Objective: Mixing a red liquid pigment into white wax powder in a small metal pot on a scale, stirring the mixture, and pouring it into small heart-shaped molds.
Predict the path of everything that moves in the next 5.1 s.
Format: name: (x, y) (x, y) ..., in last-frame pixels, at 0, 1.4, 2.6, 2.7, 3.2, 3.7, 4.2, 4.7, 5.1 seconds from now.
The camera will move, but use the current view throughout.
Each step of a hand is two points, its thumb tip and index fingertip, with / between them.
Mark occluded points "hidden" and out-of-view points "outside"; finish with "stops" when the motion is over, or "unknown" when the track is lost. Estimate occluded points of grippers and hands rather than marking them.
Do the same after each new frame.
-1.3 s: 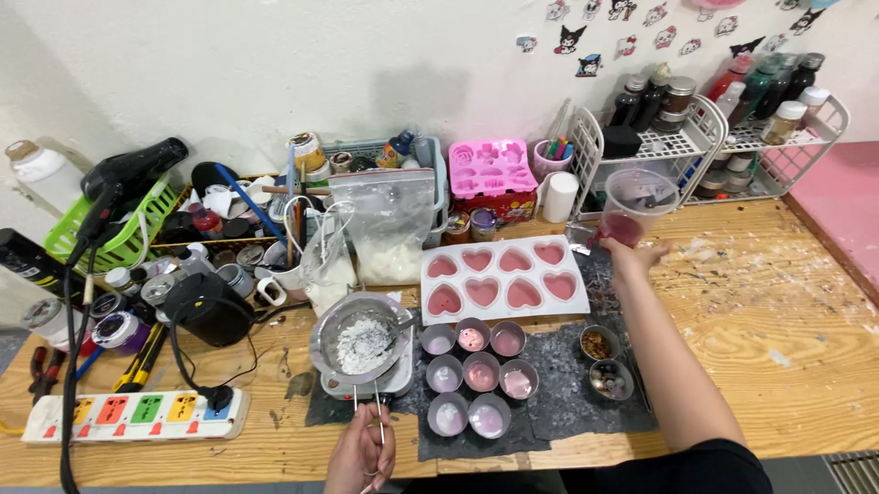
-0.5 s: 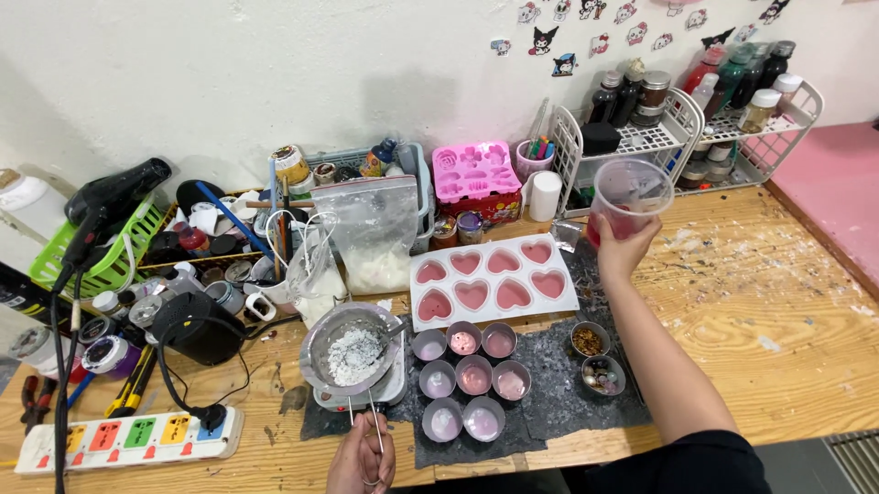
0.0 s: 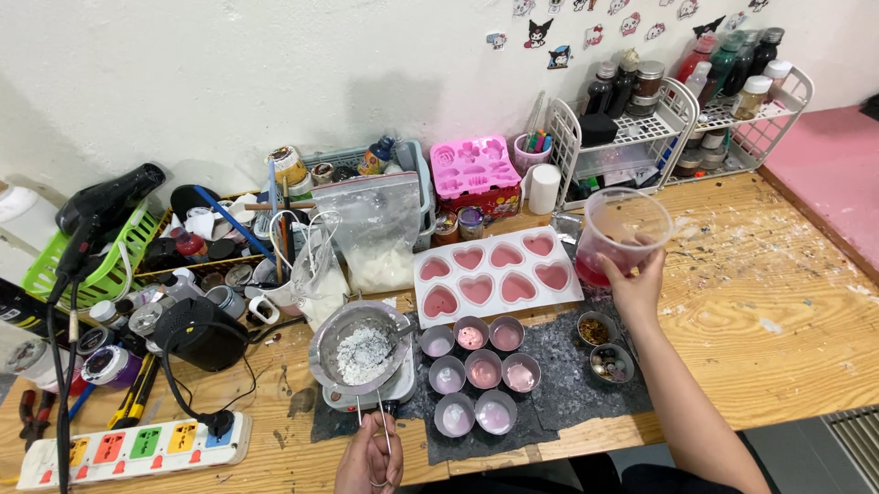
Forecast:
clear plastic cup of red liquid: (621, 236) (569, 317) (386, 301) (382, 304) (375, 306) (373, 306) (370, 301) (381, 275) (432, 258)
right hand: (598, 255)/(641, 234) (533, 347)/(601, 305) (414, 323)/(392, 257) (419, 319)/(382, 262) (414, 320)/(365, 267) (416, 319)/(362, 267) (413, 319)/(367, 261) (396, 315)/(383, 233) (433, 286)/(435, 218)

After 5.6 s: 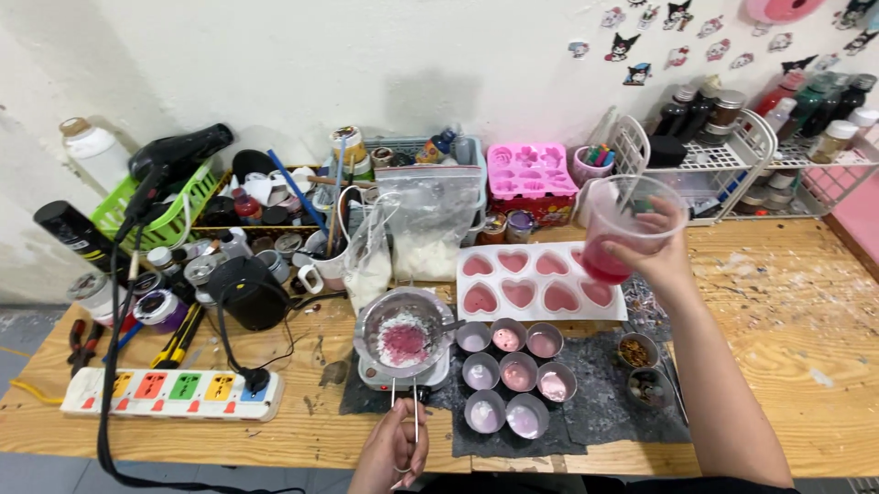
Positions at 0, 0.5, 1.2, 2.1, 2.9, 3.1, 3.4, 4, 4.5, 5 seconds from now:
clear plastic cup of red liquid: (628, 229) (667, 238) stops
metal spoon: (442, 329) (442, 329) (442, 329) (427, 335) (418, 343) (415, 321) (423, 321) (425, 335) (409, 324) (414, 333)
right hand: (605, 251)/(647, 201) (645, 246)/(698, 220) (645, 252)/(713, 253) (427, 337)/(419, 327) (420, 343)/(410, 334) (420, 325)/(418, 319) (422, 321)/(422, 319) (421, 326)/(421, 326) (411, 329)/(415, 323) (420, 349)/(412, 338)

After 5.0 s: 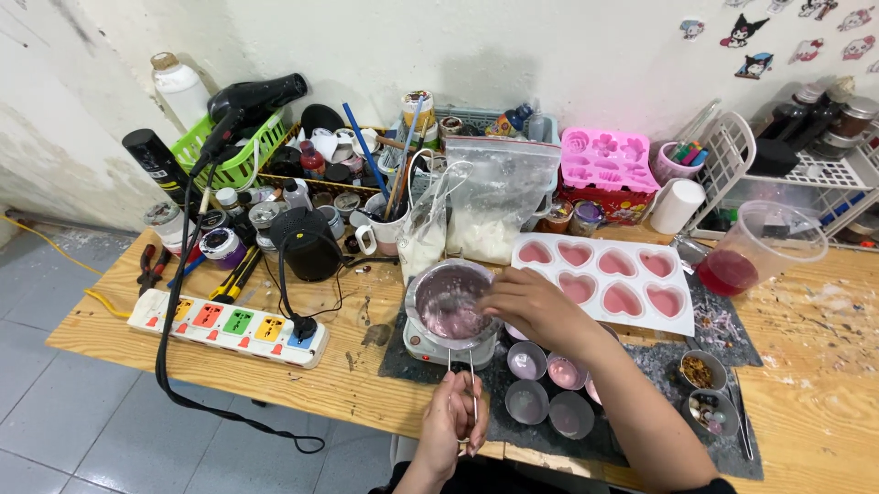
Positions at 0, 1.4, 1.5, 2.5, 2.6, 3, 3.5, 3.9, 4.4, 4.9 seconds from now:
metal spoon: (472, 302) (485, 314) (492, 302) (498, 299) (483, 288) (485, 305) (496, 297) (488, 288) (488, 312) (485, 291)
right hand: (487, 316)/(480, 304) (510, 308)/(505, 298) (510, 300)/(510, 296) (519, 295)/(518, 295) (515, 296)/(515, 290) (512, 307)/(503, 296) (522, 296)/(516, 293) (517, 294)/(513, 289) (517, 306)/(508, 303) (521, 296)/(515, 289)

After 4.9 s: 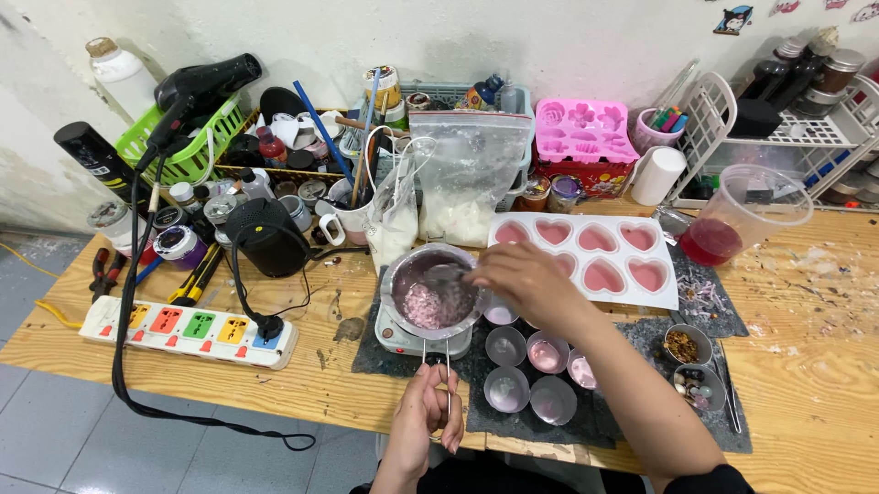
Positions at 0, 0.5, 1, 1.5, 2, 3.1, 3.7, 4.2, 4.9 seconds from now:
metal spoon: (453, 277) (442, 295) (471, 298) stops
small metal cup with pale pink wax: (585, 368) (585, 368) (585, 368) (585, 368) (603, 360) (631, 380) (631, 392) stops
small metal cup with dusky pink wax: hidden hidden (579, 315) (579, 315) (579, 315) (579, 315) (581, 314) (617, 322) hidden
left hand: (419, 364)/(455, 387) (417, 366)/(456, 387) (432, 387)/(457, 373) (454, 413)/(452, 367) (485, 469)/(464, 379) (516, 454)/(522, 411) (575, 365)/(563, 319) (569, 364)/(551, 325) (564, 366)/(545, 306)
right hand: (482, 281)/(477, 274) (473, 293)/(462, 291) (564, 294)/(562, 246) (599, 386)/(623, 336) (588, 382)/(623, 334) (623, 405)/(653, 353) (579, 336)/(586, 286) (616, 349)/(617, 294) (552, 315)/(561, 280)

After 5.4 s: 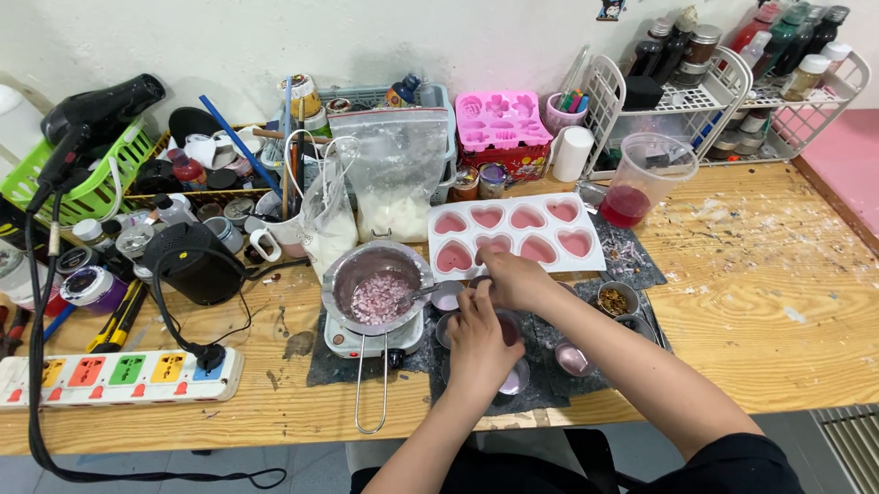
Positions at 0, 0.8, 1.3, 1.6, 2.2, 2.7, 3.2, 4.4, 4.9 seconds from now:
small metal pot with wire handle: (376, 287) (376, 287) (376, 287) (376, 287) (376, 287) (376, 287) (376, 287) (367, 290) (358, 291)
metal spoon: (416, 294) (416, 294) (416, 294) (416, 294) (416, 294) (416, 294) (416, 294) (388, 279) (373, 294)
small metal cup with red-speckled pink wax: (488, 285) (513, 290) (506, 296) stops
left hand: (520, 343)/(485, 281) (516, 367)/(484, 312) (520, 403)/(501, 355) (526, 402)/(504, 353) (523, 406)/(495, 355) (512, 423)/(481, 346) (382, 446)/(395, 376) (359, 358)/(395, 375) (354, 359)/(391, 373)
right hand: (477, 294)/(482, 260) (503, 296)/(516, 268) (541, 354)/(527, 302) (543, 344)/(534, 302) (540, 290)/(529, 267) (553, 295)/(555, 280) (438, 314)/(433, 286) (396, 264)/(397, 265) (377, 306)/(368, 298)

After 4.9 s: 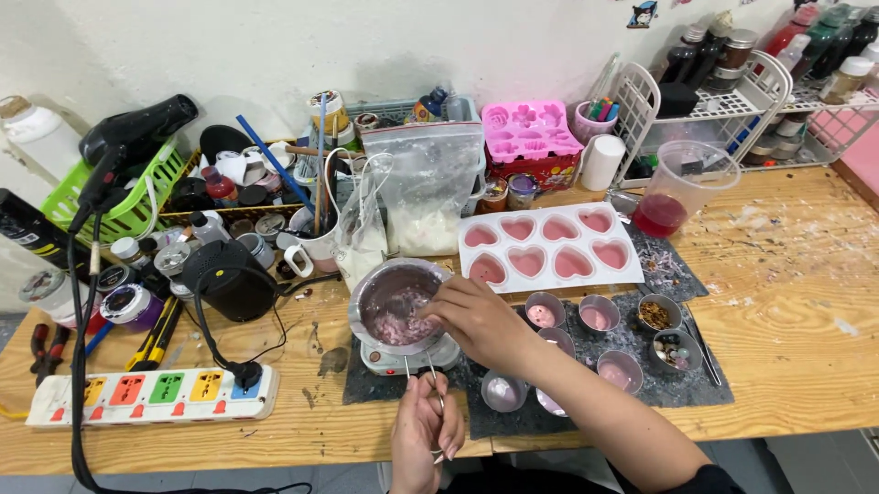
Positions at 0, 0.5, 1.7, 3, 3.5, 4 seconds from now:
metal spoon: (423, 310) (416, 313) (444, 322) (444, 322) (435, 300) (415, 325)
right hand: (435, 325)/(425, 316) (441, 322)/(432, 299) (578, 393)/(613, 330) (534, 313)/(532, 294) (451, 296)/(440, 286) (439, 305)/(433, 310)

